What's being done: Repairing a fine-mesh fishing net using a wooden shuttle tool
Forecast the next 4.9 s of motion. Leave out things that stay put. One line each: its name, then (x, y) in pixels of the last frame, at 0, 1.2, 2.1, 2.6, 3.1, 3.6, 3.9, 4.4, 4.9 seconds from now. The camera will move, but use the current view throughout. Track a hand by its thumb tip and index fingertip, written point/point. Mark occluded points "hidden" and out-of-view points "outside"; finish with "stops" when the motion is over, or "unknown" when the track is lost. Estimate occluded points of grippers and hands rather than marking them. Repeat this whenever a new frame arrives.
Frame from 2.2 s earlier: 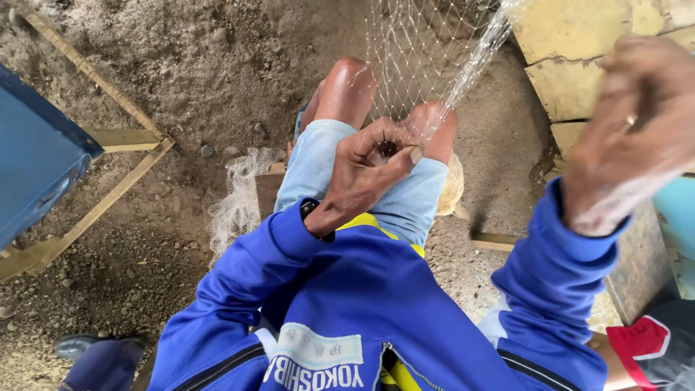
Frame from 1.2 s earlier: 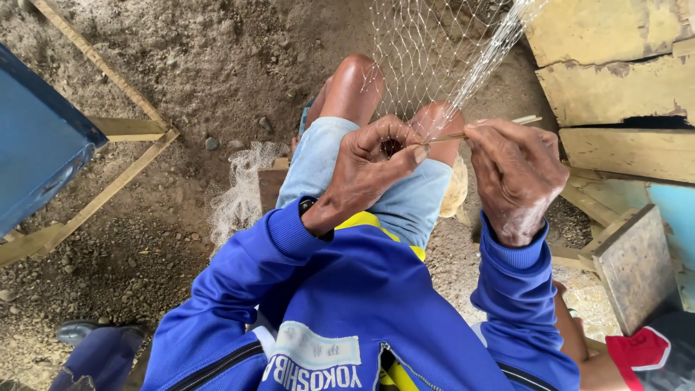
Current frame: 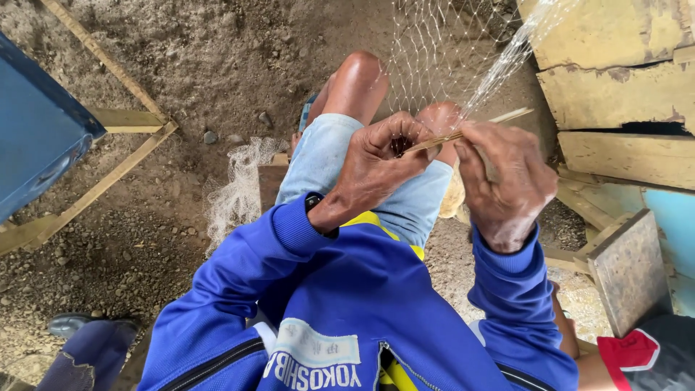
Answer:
wooden netting shuttle: (467, 131) (490, 210) (491, 113) (490, 113) (485, 117) (485, 120) (484, 96) (460, 115) (439, 160)
fine-mesh fishing net: (454, 60) (453, 48) (446, 47) (443, 49) (448, 49) (451, 50) (460, 52) stops
left hand: (436, 152)/(433, 151) (428, 127)/(423, 134) (430, 134)/(421, 141) (427, 136)/(422, 142) (428, 137)/(420, 143) (428, 139)/(422, 144) (436, 152)/(426, 156) (439, 154)/(432, 153) (435, 154)/(433, 149)
right hand: (463, 142)/(462, 132) (531, 272)/(529, 241) (481, 110)/(476, 110) (483, 109)/(474, 110) (475, 113)/(470, 113) (472, 114)/(471, 117) (469, 124)/(464, 121) (441, 156)/(436, 142) (415, 208)/(407, 216)

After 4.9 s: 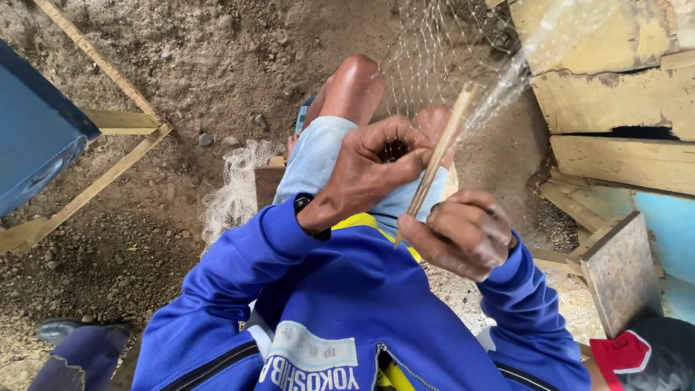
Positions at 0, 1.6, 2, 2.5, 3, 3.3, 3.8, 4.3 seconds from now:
wooden netting shuttle: (437, 163) (529, 267) (566, 299) (470, 191) (468, 181) (467, 175) hidden hidden
left hand: (433, 157)/(431, 152) (433, 151)/(428, 156) (432, 154)/(423, 163) (431, 154)/(437, 154) (422, 145)/(433, 157) (421, 146)/(433, 158) (424, 149)/(436, 156) (431, 154)/(438, 159)
right hand: (413, 210)/(405, 218) (599, 359)/(595, 324) (666, 350)/(625, 332) (468, 204)/(472, 182) (497, 212)/(499, 211) (472, 174)/(470, 170) (494, 175)/(499, 165) (482, 176)/(483, 167)

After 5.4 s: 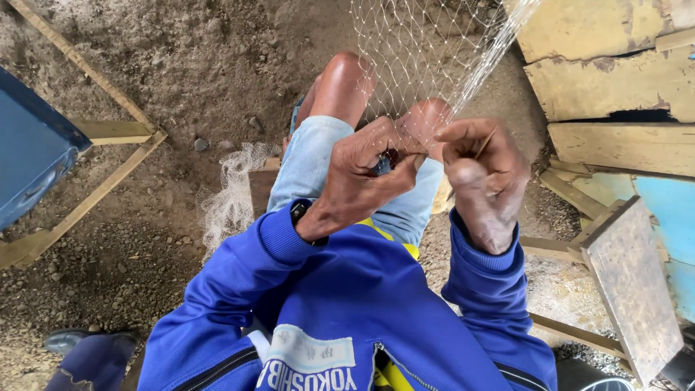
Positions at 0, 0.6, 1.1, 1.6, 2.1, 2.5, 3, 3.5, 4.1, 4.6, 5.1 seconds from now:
wooden netting shuttle: (480, 150) (471, 173) (482, 198) (479, 236) (458, 262) hidden hidden hidden hidden hidden hidden
fine-mesh fishing net: (432, 63) (427, 64) (426, 68) (430, 71) (430, 72) (432, 78) (438, 85) (443, 85) (448, 86) (449, 86) (462, 86)
left hand: (420, 150)/(426, 151) (412, 149)/(419, 150) (411, 150)/(415, 152) (415, 152)/(418, 155) (416, 153)/(421, 156) (417, 160)/(422, 160) (419, 170)/(424, 167) (416, 175)/(419, 177) (423, 176)/(427, 175) stops
right hand: (443, 152)/(444, 133) (434, 162)/(435, 157) (444, 187)/(439, 181) (439, 227)/(433, 218) (428, 255)/(417, 240) (411, 247)/(401, 239) (403, 242)/(391, 233) (394, 227)/(389, 219) (394, 220)/(388, 211) stops

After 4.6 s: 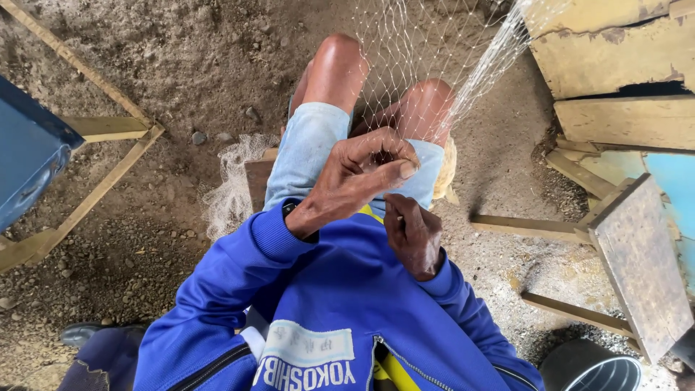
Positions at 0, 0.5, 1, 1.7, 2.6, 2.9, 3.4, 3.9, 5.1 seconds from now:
wooden netting shuttle: hidden hidden hidden hidden (454, 148) (466, 146) (474, 162) (475, 162) (468, 134)
fine-mesh fishing net: (440, 65) (453, 65) (458, 64) (479, 65) (473, 37) (456, 34) (484, 40) (484, 31) (439, 14)
left hand: (415, 167)/(418, 162) (416, 166)/(416, 165) (410, 157)/(409, 159) (429, 166)/(429, 163) (419, 146)/(415, 154) (410, 132)/(409, 138) (436, 137)/(438, 136) (419, 75)/(452, 77) (401, 89)/(407, 93)
right hand: (393, 205)/(387, 198) (394, 204)/(389, 198) (394, 203)/(389, 196) (396, 202)/(392, 197) (471, 120)/(468, 102) (447, 124)/(450, 120) (458, 137)/(461, 139) (452, 138)/(460, 143) (443, 102)/(448, 109)

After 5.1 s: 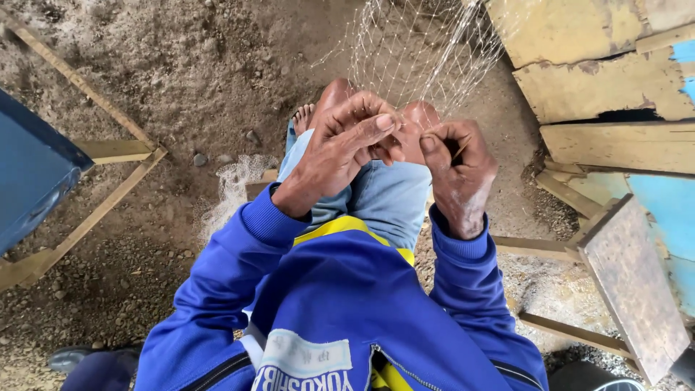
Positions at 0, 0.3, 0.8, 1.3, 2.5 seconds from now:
wooden netting shuttle: (454, 159) (444, 157) (428, 149) (428, 165) (422, 178)
fine-mesh fishing net: (424, 56) (405, 56) (396, 42) (397, 48) (399, 64)
left hand: (392, 120)/(397, 123) (375, 129)/(384, 132) (358, 128)/(369, 128) (359, 127)/(368, 126) (365, 128)/(373, 124)
right hand: (430, 130)/(435, 136) (426, 125)/(430, 127) (413, 126)/(421, 113) (416, 145)/(418, 137) (411, 148)/(415, 144)

